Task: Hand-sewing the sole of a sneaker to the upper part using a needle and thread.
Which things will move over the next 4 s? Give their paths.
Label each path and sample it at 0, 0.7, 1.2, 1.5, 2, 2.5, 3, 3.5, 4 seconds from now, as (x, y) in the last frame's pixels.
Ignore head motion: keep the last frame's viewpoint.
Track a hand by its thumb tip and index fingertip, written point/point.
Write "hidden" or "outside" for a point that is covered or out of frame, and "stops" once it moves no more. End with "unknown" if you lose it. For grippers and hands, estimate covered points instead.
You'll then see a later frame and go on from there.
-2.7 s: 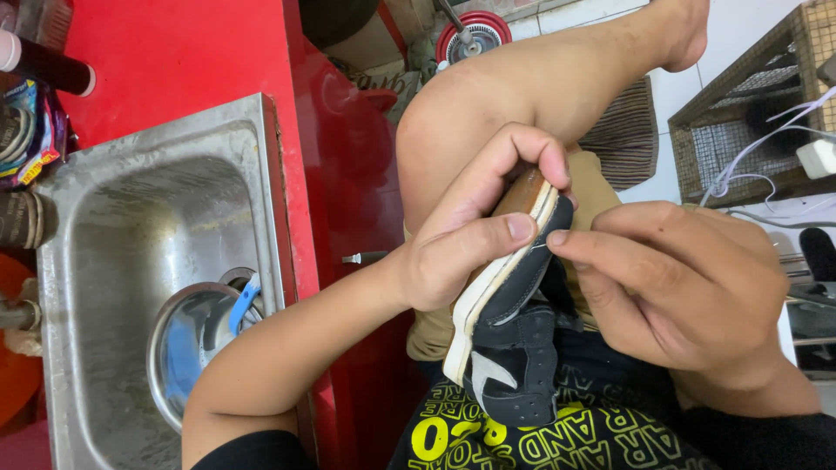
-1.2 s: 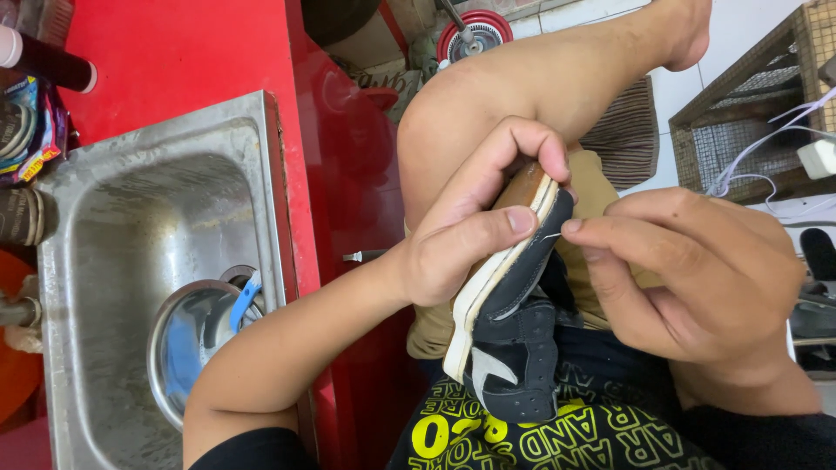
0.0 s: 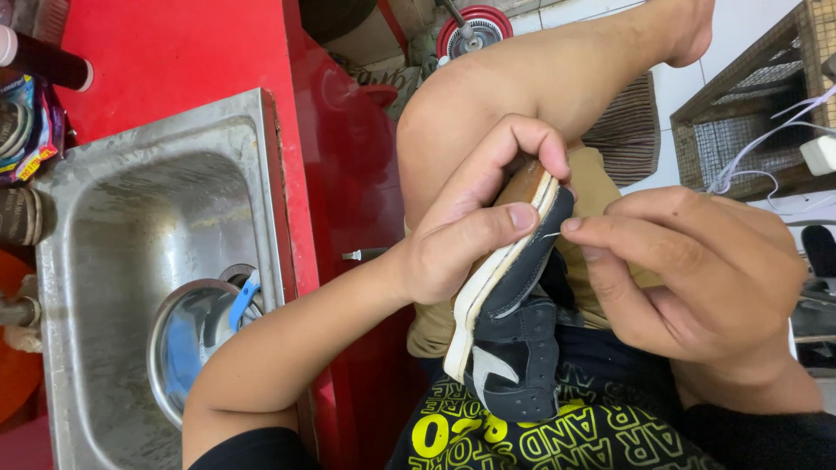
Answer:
left hand: (532, 212)/(558, 172) (530, 207)/(556, 171) (532, 199)/(553, 166) (531, 196)/(551, 164) (531, 196)/(552, 163) (533, 196)/(553, 164) (533, 196)/(553, 163) (532, 193)/(551, 164) (528, 189)/(548, 161)
right hand: (587, 223)/(576, 225) (587, 218)/(576, 224) (583, 219)/(572, 224) (581, 217)/(570, 221) (581, 215)/(567, 219) (582, 216)/(568, 221) (580, 217)/(566, 220) (579, 219)/(566, 218) (576, 220)/(559, 220)

